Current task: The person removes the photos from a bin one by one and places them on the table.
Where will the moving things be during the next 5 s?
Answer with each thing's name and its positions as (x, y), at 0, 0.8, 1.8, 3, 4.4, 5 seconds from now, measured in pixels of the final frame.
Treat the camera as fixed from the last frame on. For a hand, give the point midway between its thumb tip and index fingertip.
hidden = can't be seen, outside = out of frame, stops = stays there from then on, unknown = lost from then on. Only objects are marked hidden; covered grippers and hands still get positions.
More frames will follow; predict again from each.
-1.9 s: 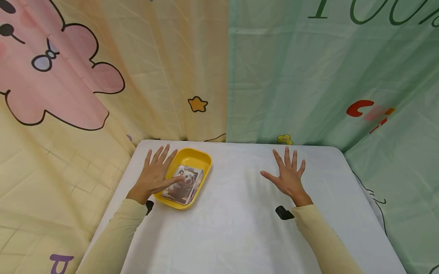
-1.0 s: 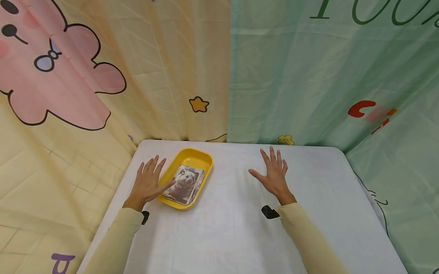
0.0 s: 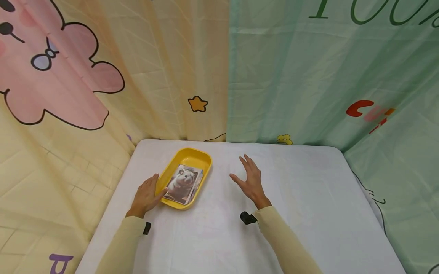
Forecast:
yellow plastic bin: (184, 178) (187, 179) (196, 183) (200, 184) stops
white hamster photo: (182, 183) (184, 185) (194, 189) (198, 191) stops
left hand: (159, 183) (159, 188) (172, 196) (179, 198) stops
right hand: (234, 166) (233, 170) (227, 173) (218, 173) (199, 177) (194, 178)

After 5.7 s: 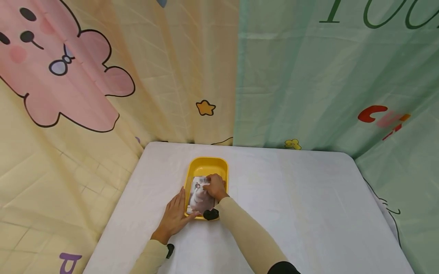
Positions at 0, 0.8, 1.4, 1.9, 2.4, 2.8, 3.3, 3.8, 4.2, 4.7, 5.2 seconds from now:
white hamster photo: (202, 195) (201, 195) (202, 195) (204, 193) (221, 176) (239, 171) (247, 179) (248, 185) stops
right hand: (203, 183) (201, 186) (200, 186) (205, 177) (226, 161) (243, 156) (249, 164) (253, 172) (253, 171) (251, 169) (240, 165)

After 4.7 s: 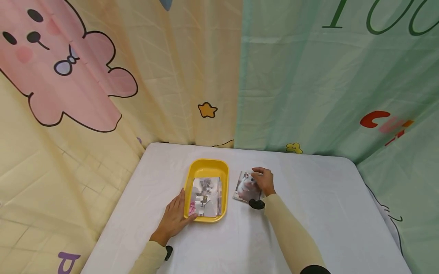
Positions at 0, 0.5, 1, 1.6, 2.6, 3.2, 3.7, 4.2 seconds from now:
right hand: (251, 172) (241, 167) (221, 168) (206, 176) (206, 182) (203, 184) stops

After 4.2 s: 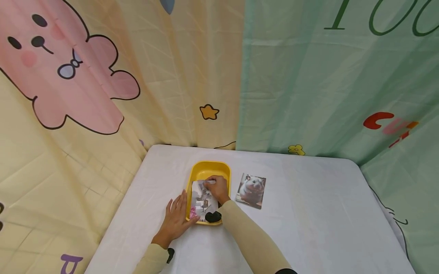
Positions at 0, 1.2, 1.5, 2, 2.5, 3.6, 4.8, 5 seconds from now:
pale gray kitten photo: (204, 200) (207, 197) (217, 186) (255, 184) (279, 195) (281, 200) stops
right hand: (202, 183) (208, 177) (223, 168) (263, 166) (287, 177) (272, 174) (203, 182) (202, 184)

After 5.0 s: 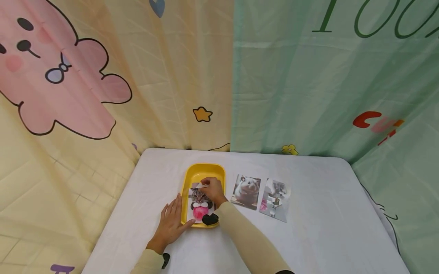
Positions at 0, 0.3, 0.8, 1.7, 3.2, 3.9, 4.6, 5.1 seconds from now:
photo of tabby cat with pink ball: (201, 204) (200, 204) (200, 205) (199, 205) (216, 188) (263, 188) (303, 204) (309, 208)
right hand: (197, 187) (198, 189) (198, 191) (197, 188) (221, 171) (269, 172) (309, 190) (314, 195)

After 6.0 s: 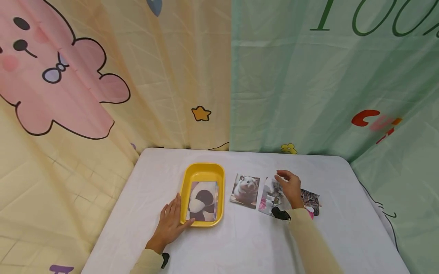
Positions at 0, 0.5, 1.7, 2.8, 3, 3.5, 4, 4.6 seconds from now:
black and white panda photo: (202, 202) (202, 202) (200, 201) (200, 202) (200, 202) (200, 202) (200, 202) (206, 192)
right hand: (276, 174) (235, 172) (199, 183) (200, 187) (200, 187) (198, 185) (198, 185) (212, 173)

